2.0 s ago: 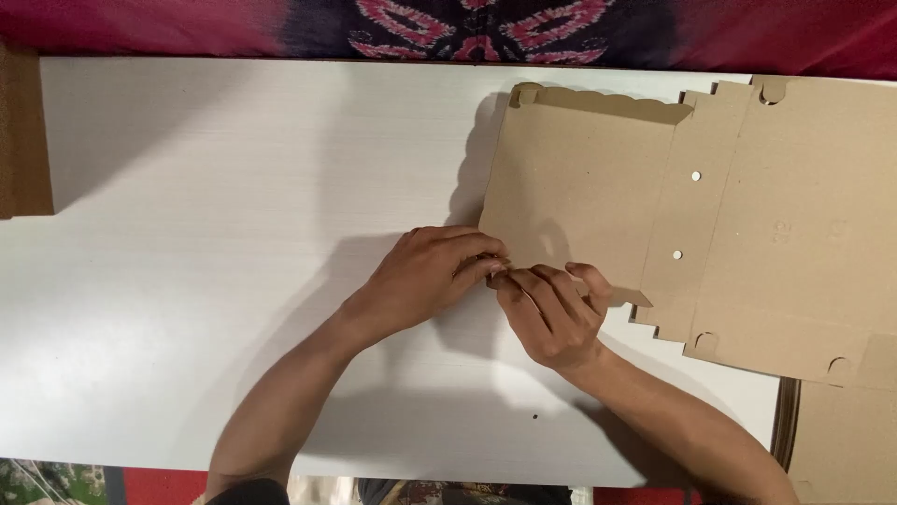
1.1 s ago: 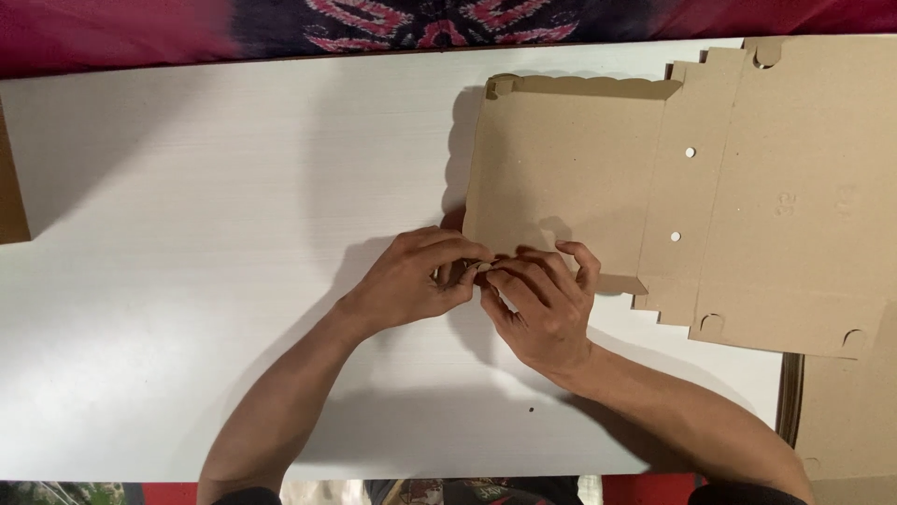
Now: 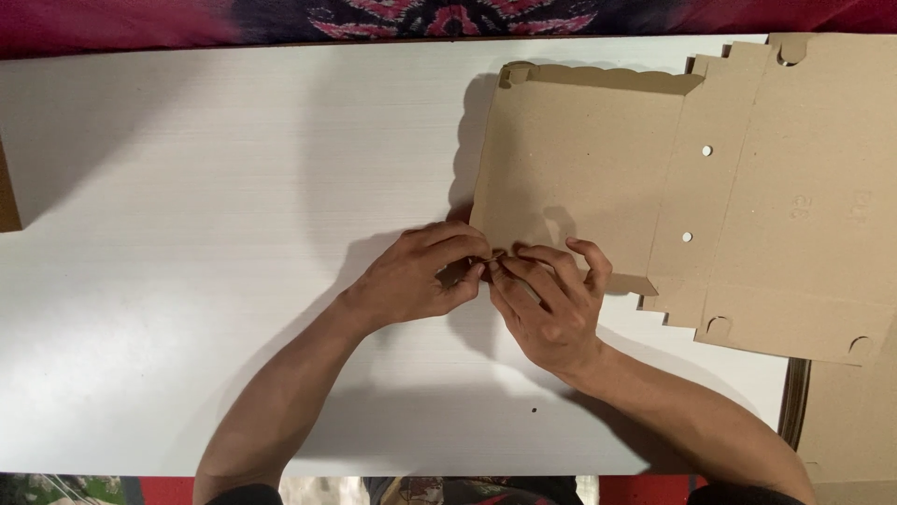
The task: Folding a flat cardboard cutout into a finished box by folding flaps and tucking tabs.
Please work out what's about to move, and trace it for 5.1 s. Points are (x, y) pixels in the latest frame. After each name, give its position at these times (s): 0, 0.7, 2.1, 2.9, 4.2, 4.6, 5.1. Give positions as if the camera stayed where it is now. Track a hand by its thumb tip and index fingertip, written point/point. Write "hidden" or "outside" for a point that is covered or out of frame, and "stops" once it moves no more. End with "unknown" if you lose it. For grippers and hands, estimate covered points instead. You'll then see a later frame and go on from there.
left hand: (479, 267)/(493, 261) (481, 269)/(485, 268) (488, 277)/(482, 285) (495, 290)/(484, 293) (487, 288)/(480, 291) (489, 284)/(484, 287) (488, 292)/(485, 290)
right hand: (493, 264)/(497, 278) (495, 261)/(495, 280) (496, 274)/(492, 257) (509, 283)/(498, 268) (502, 273)/(507, 274) (502, 271)/(522, 280) (499, 278)/(538, 291)

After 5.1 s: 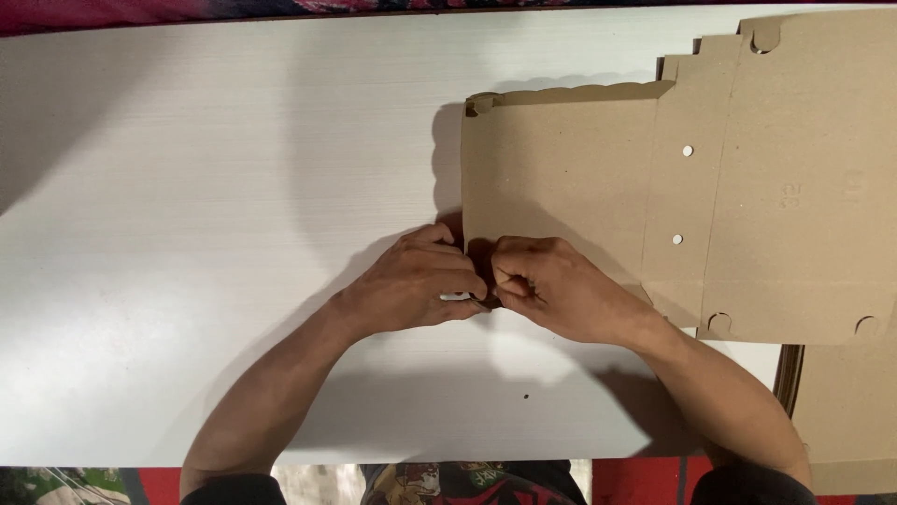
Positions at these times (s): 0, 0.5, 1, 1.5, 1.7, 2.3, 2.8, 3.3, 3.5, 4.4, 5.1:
brown cardboard box cutout: (712, 196) (711, 197) (715, 196) (711, 197) (712, 197) (716, 193) (711, 196) (673, 218) (663, 222) (665, 209) (664, 218)
left hand: (483, 303)/(480, 302) (482, 304)/(480, 306) (484, 301)/(480, 303) (489, 302)/(479, 305) (490, 298)/(475, 305) (489, 286)/(476, 293) (516, 342)/(478, 333) (437, 197)/(432, 172) (427, 189)/(426, 178) (432, 182)/(407, 159) unknown
right hand: (493, 289)/(532, 299) (493, 287)/(522, 297) (490, 283)/(501, 281) (492, 283)/(498, 280) (495, 283)/(501, 277) (493, 279)/(503, 277) (494, 303)/(496, 293) (464, 326)/(469, 328) (459, 326)/(463, 330) (505, 285)/(500, 279) (707, 232)/(712, 234)

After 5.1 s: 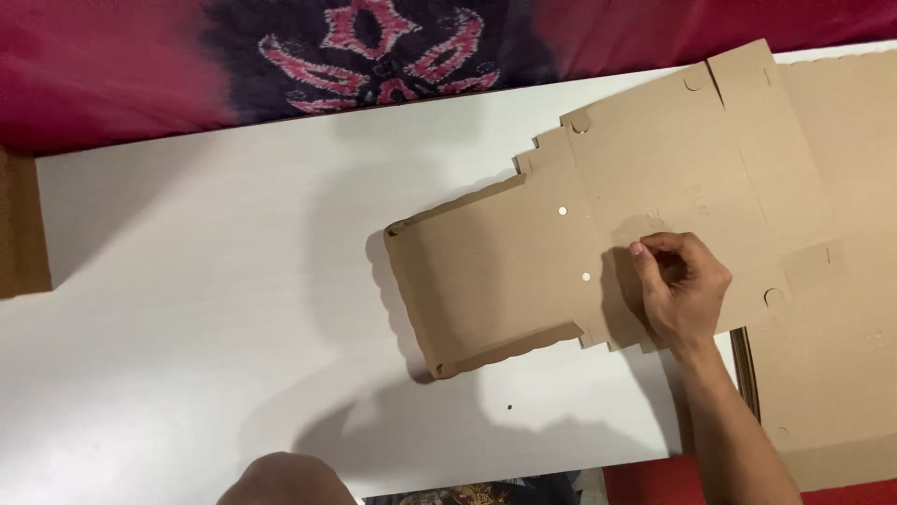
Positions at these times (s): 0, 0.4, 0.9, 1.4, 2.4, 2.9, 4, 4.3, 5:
brown cardboard box cutout: (600, 237) (603, 239) (555, 247) (490, 253) (368, 280) (389, 311) (510, 321) (492, 280) (440, 164)
right hand: (636, 243)/(641, 245) (662, 253)/(672, 237) (600, 273)/(610, 246) (565, 290)/(578, 269) (511, 350)/(519, 333) (487, 262)/(498, 225) (543, 217)/(545, 215) (560, 196)/(564, 190) (519, 107)/(532, 110)

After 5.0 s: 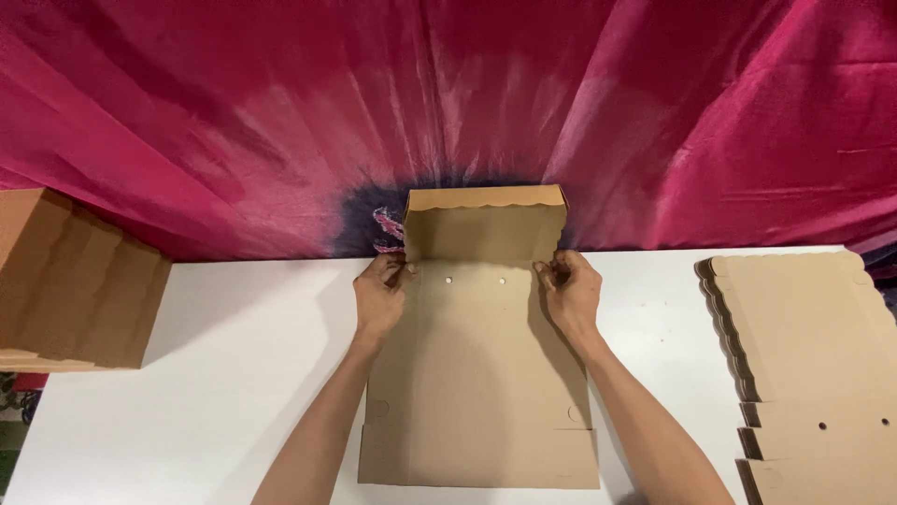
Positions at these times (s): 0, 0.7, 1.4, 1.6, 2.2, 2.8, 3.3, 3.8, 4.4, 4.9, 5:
left hand: (414, 264)/(409, 259) (388, 434)/(376, 400) (404, 475)/(376, 435) (407, 475)/(377, 435) (409, 475)/(387, 443) (429, 479)/(396, 434) (476, 504)/(456, 436) outside/(461, 438) (482, 495)/(462, 434) (482, 485)/(458, 436) (484, 487)/(458, 436)
right hand: (541, 266)/(551, 269) (579, 419)/(591, 394) (559, 456)/(582, 428) (560, 452)/(584, 430) (561, 453)/(593, 428) (551, 466)/(559, 443) (504, 484)/(512, 446) (498, 492)/(502, 453) (499, 479)/(502, 447) (493, 499)/(501, 447) (489, 504)/(502, 449)

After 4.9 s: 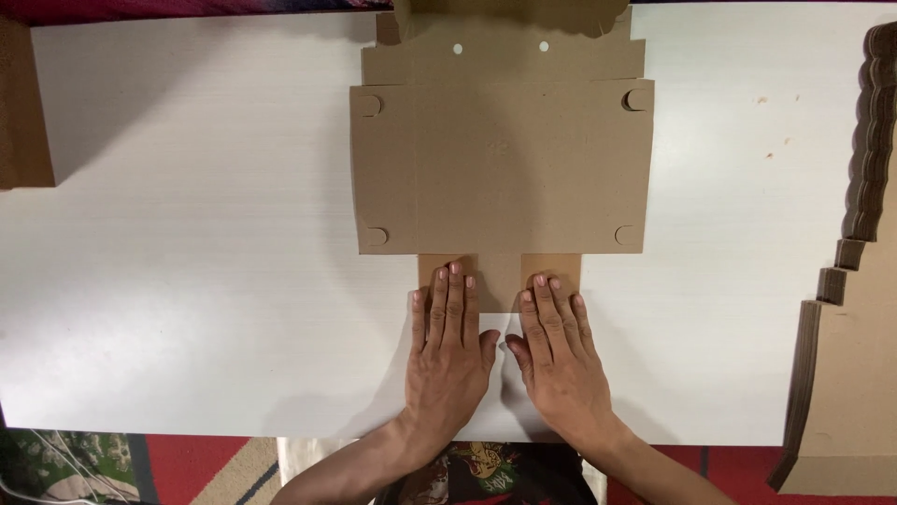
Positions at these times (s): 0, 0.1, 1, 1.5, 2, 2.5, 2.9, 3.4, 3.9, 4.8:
left hand: (498, 328)/(471, 279) (500, 330)/(471, 279) (489, 325)/(471, 282) (500, 331)/(482, 287) (466, 330)/(427, 284) (437, 320)/(414, 275) (434, 322)/(419, 276) (423, 305)/(407, 258) (423, 259)/(400, 222) (414, 245)/(402, 248)
right hand: (509, 341)/(524, 295) (504, 345)/(525, 296) (511, 340)/(524, 297) (515, 343)/(526, 299) (545, 332)/(570, 286) (559, 323)/(589, 282) (571, 322)/(594, 283) (588, 300)/(602, 265) (607, 256)/(621, 230) (608, 239)/(618, 219)

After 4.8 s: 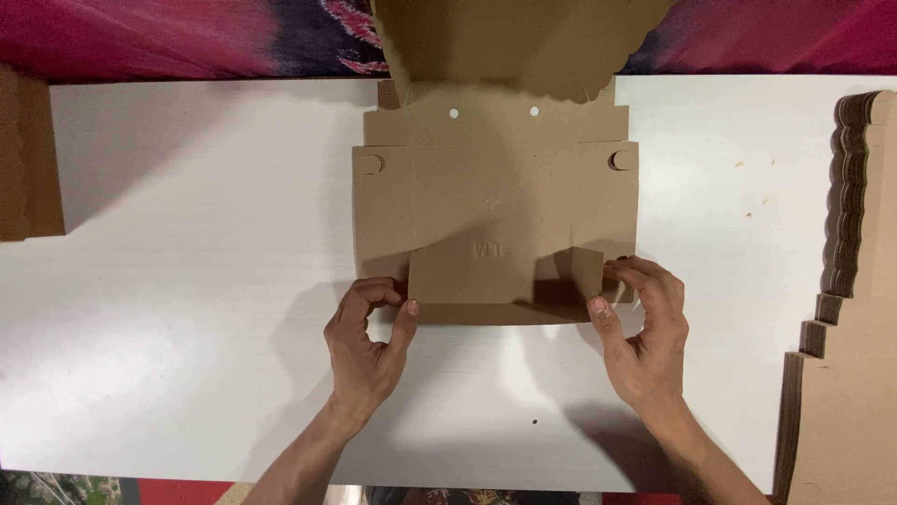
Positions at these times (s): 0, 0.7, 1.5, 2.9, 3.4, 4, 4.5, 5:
brown cardboard box cutout: (495, 144) (495, 144) (499, 140) (497, 140) (505, 147) (541, 173) (593, 198) (587, 194)
left hand: (410, 299)/(399, 301) (410, 295)/(403, 292) (412, 290)/(414, 264) (416, 291)/(381, 249) (402, 283)/(380, 241) (407, 280)/(413, 242) (423, 242)/(441, 211) (517, 383)/(509, 352)
right hand: (596, 297)/(606, 275) (597, 293)/(605, 273) (593, 290)/(602, 272) (591, 297)/(609, 280) (578, 316)/(591, 301) (555, 360)/(570, 351) (537, 374)/(557, 368) (524, 372)/(558, 360)

